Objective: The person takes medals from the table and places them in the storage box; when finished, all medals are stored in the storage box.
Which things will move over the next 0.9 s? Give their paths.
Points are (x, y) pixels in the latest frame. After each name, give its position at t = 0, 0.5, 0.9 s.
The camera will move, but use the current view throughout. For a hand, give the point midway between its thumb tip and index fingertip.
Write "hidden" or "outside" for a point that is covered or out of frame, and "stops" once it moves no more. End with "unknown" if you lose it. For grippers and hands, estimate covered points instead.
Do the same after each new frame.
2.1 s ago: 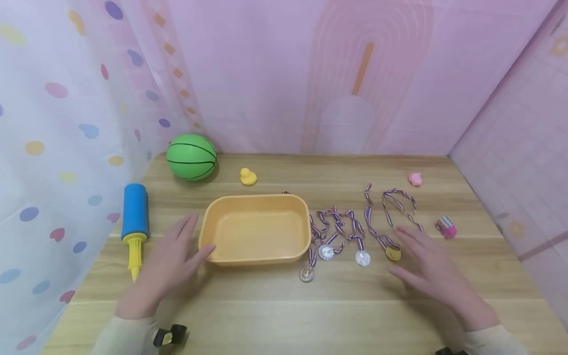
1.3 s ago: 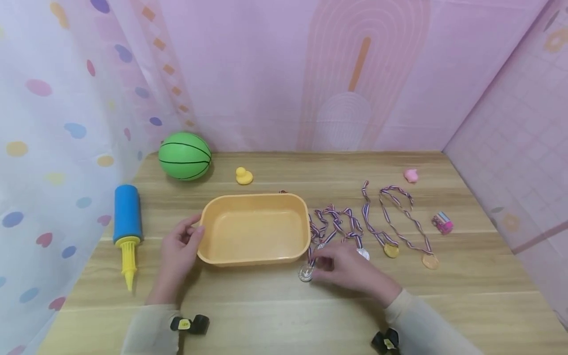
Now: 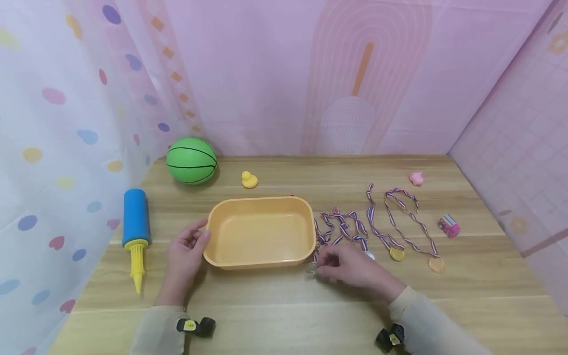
silver medal with striped ribbon: (312, 271) (325, 231) (324, 202)
right hand: (304, 270) (317, 231) (316, 198)

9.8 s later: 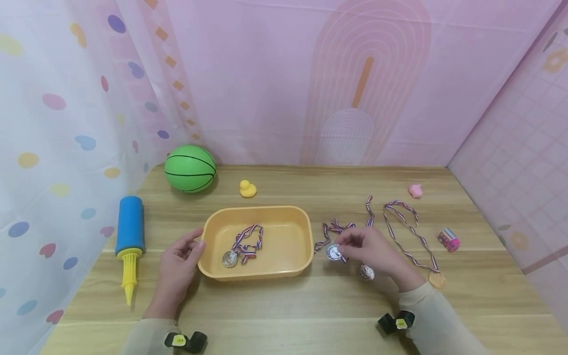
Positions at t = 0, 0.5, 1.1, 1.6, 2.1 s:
silver medal with striped ribbon: (335, 252) (337, 241) (337, 219) (332, 210) (325, 193)
right hand: (323, 247) (327, 235) (324, 211) (319, 204) (311, 186)

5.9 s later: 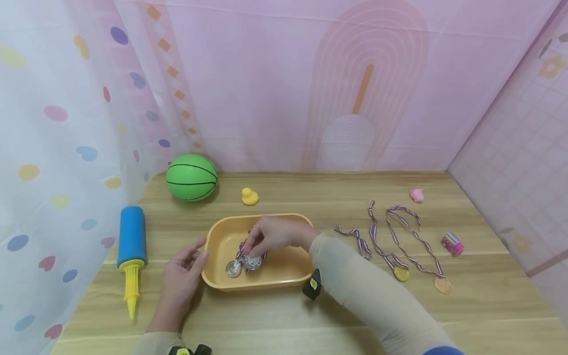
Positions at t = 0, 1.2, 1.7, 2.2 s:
silver medal with striped ribbon: (252, 261) (254, 271) (258, 271) (259, 275)

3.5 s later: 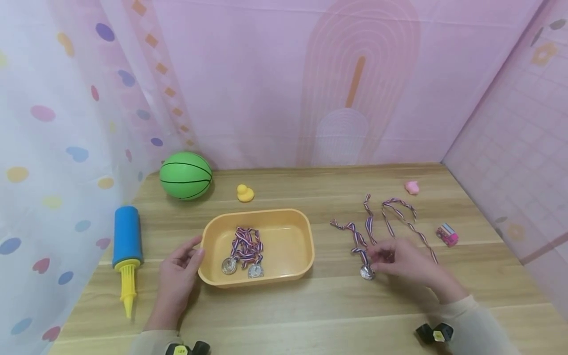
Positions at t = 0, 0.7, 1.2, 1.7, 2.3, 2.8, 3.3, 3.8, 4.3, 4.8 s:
silver medal with striped ribbon: (367, 272) (367, 271) (365, 271) (364, 271) (361, 271) (359, 261) (360, 248) (357, 235) (336, 215) (294, 207)
right hand: (355, 262) (352, 267) (350, 269) (350, 270) (347, 266) (345, 255) (345, 240) (343, 228) (322, 206) (281, 200)

